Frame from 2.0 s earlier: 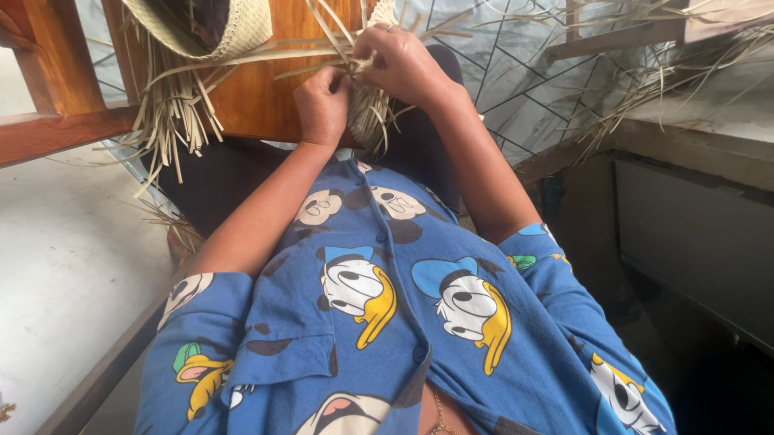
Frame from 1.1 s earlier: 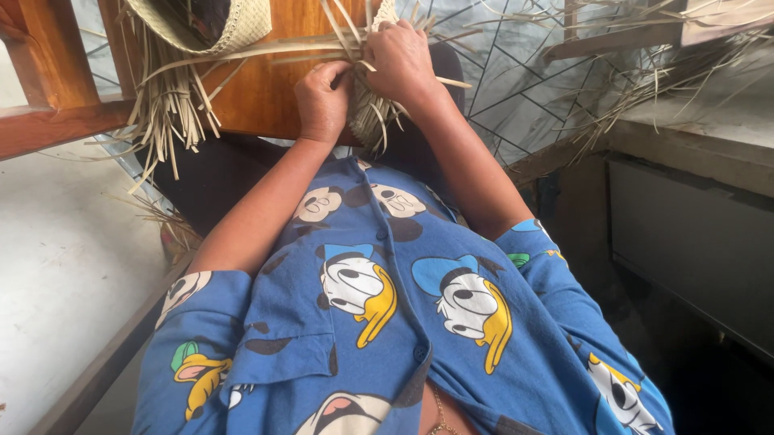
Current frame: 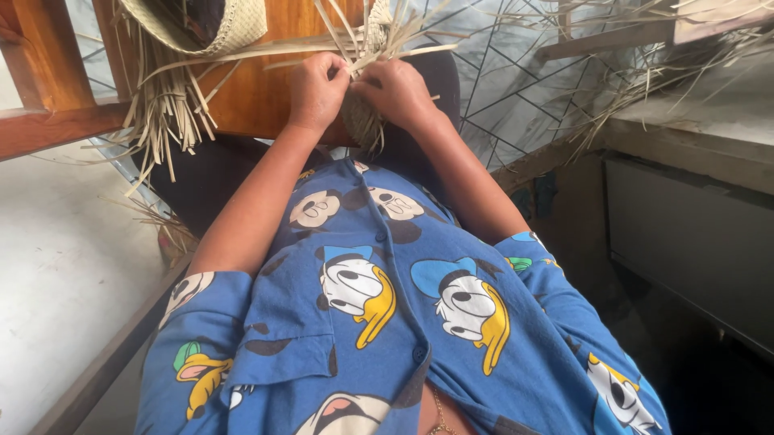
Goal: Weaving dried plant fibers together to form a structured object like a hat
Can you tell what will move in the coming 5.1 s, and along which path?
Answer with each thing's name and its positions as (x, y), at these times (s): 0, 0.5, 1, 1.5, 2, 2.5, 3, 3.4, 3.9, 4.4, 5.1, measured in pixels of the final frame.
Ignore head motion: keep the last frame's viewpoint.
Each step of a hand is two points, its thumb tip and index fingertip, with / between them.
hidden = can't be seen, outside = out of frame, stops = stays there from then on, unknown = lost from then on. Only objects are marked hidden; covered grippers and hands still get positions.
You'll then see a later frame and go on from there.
left hand: (343, 71)/(345, 74) (338, 76)/(341, 79) (347, 67)/(352, 59) (350, 68)/(351, 63) (351, 62)/(350, 67) (352, 63)/(346, 70) (348, 64)/(352, 63) (343, 62)/(337, 71) (356, 54)/(359, 58) (366, 45)/(354, 65) (361, 60)/(363, 56)
right hand: (354, 86)/(368, 93) (357, 86)/(362, 90) (353, 63)/(352, 48) (372, 81)/(371, 81) (377, 52)/(376, 51) (378, 42)/(374, 43) (366, 68)/(369, 77) (375, 7)/(370, 11) (367, 52)/(373, 52) (377, 48)/(373, 57) (380, 78)/(382, 81)

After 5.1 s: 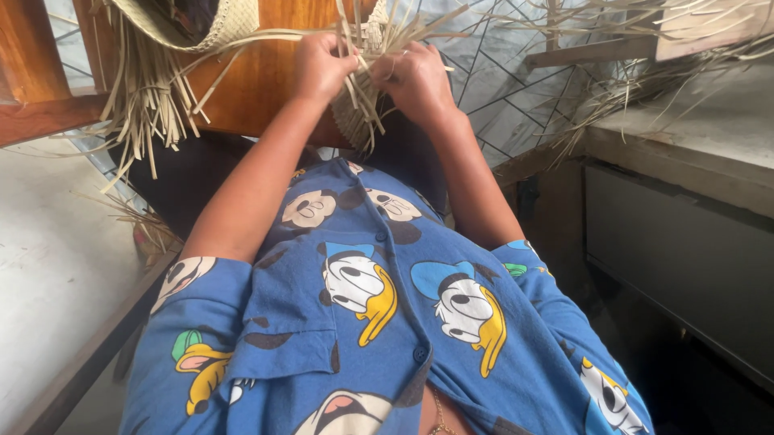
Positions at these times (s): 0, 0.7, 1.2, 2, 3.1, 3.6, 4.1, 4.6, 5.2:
left hand: (357, 61)/(360, 57) (359, 52)/(354, 53) (363, 46)/(344, 71) (332, 63)/(341, 66) (321, 66)/(325, 74) (325, 61)/(321, 74) (334, 68)/(336, 71) (340, 72)/(345, 70) (340, 70)/(340, 73)
right hand: (377, 80)/(379, 83) (369, 67)/(359, 46) (349, 70)/(339, 68) (349, 55)/(344, 49) (347, 55)/(344, 57) (332, 47)/(334, 47) (345, 67)/(371, 80) (346, 57)/(351, 65) (355, 59)/(352, 57)

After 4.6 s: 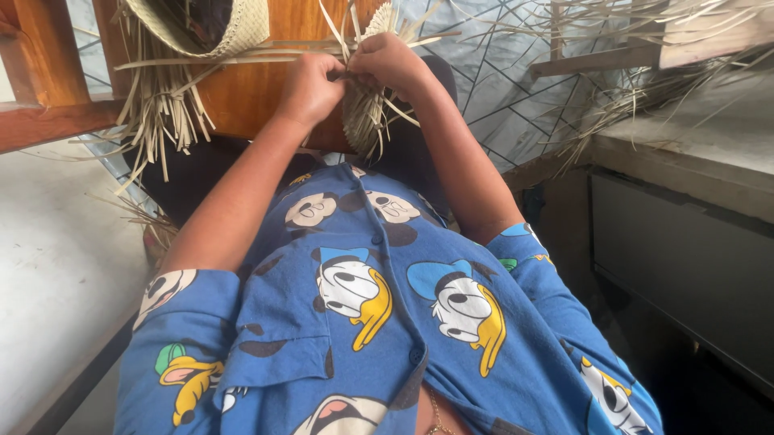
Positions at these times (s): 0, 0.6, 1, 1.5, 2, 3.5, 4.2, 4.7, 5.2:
right hand: (353, 67)/(358, 74) (362, 69)/(359, 67) (360, 65)/(353, 55) (358, 66)/(354, 66) (376, 56)/(373, 59) (348, 68)/(349, 70) (349, 67)/(349, 71) (356, 67)/(357, 68) (400, 39)/(406, 52)

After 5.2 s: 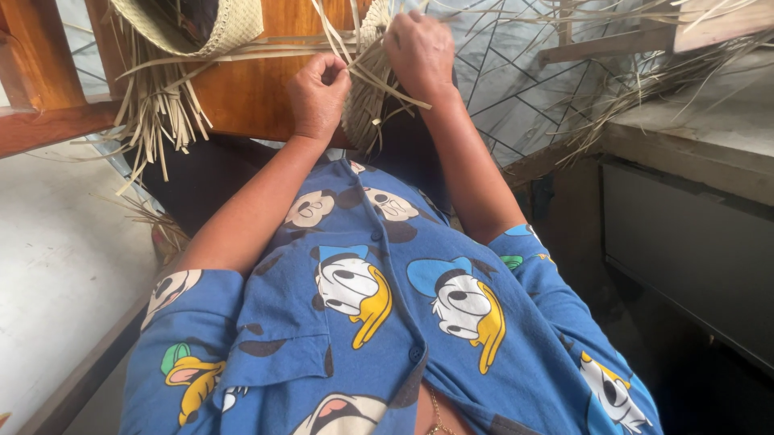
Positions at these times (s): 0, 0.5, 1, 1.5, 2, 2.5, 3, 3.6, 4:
left hand: (342, 72)/(346, 73) (344, 73)/(350, 66) (340, 72)/(344, 71) (340, 66)/(340, 74) (337, 67)/(341, 69) (346, 65)/(345, 69) (330, 76)/(343, 70) (346, 64)/(340, 74) (351, 55)/(348, 72)
right hand: (395, 29)/(402, 42) (341, 52)/(346, 56) (370, 75)/(364, 77) (345, 84)/(340, 62) (356, 81)/(364, 82) (369, 16)/(373, 28) (372, 34)/(379, 40) (354, 40)/(361, 44) (365, 90)/(366, 99)

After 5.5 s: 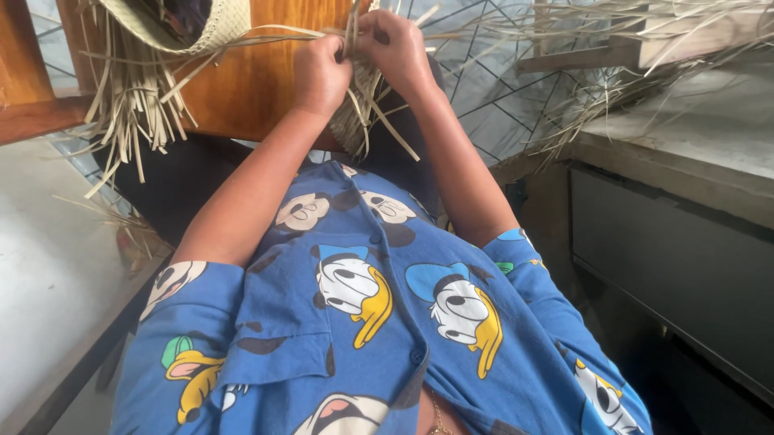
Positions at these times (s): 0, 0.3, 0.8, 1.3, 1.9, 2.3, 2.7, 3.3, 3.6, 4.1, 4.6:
partly woven straw piece with loose strands: (360, 75) (362, 75) (354, 75) (351, 74) (364, 71) (379, 86) (361, 86) (359, 81) (361, 83) (355, 85) (353, 83)
left hand: (339, 61)/(347, 66) (348, 57)/(346, 63) (345, 51)/(337, 63) (347, 60)/(348, 54) (359, 47)/(350, 63) (367, 97)/(355, 110) (351, 89)/(343, 86) (348, 89)/(347, 83) (353, 90)/(346, 87) (326, 96)/(327, 102) (323, 98)/(324, 104)
right hand: (351, 41)/(359, 32) (374, 28)/(369, 31) (351, 51)/(352, 44) (364, 83)/(361, 83) (368, 86)/(367, 85) (368, 143)/(369, 147) (362, 131)/(359, 133) (343, 93)/(343, 78) (342, 110)/(339, 118) (304, 158)/(290, 158) (359, 73)/(362, 77)

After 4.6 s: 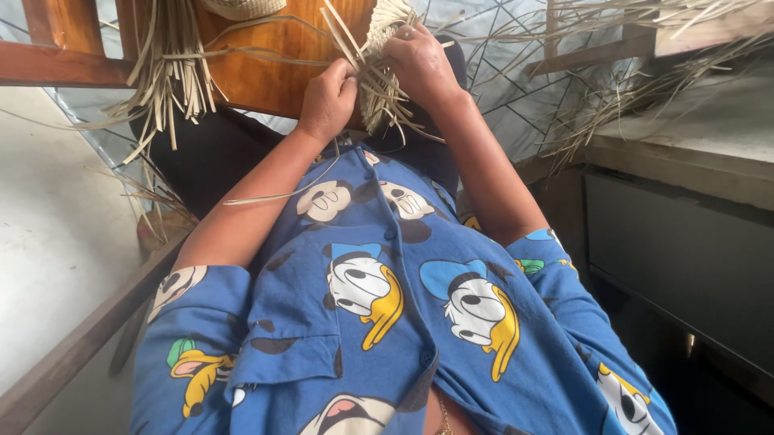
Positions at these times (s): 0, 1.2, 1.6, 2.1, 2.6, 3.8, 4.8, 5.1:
partly woven straw piece with loose strands: (380, 65) (384, 66) (386, 64) (388, 59) (400, 56) (393, 57) (383, 66) (378, 68)
left hand: (350, 80)/(351, 86) (367, 92)/(377, 66) (371, 91)/(370, 75) (375, 91)/(369, 86) (386, 85)/(372, 93) (355, 68)/(356, 63) (349, 78)/(357, 79) (352, 78)/(354, 81)
right hand: (386, 55)/(389, 59) (395, 50)/(381, 57) (389, 67)/(372, 61) (397, 27)/(395, 18) (395, 73)/(394, 80) (379, 68)/(378, 72) (365, 65)/(372, 67) (365, 66)/(368, 67)

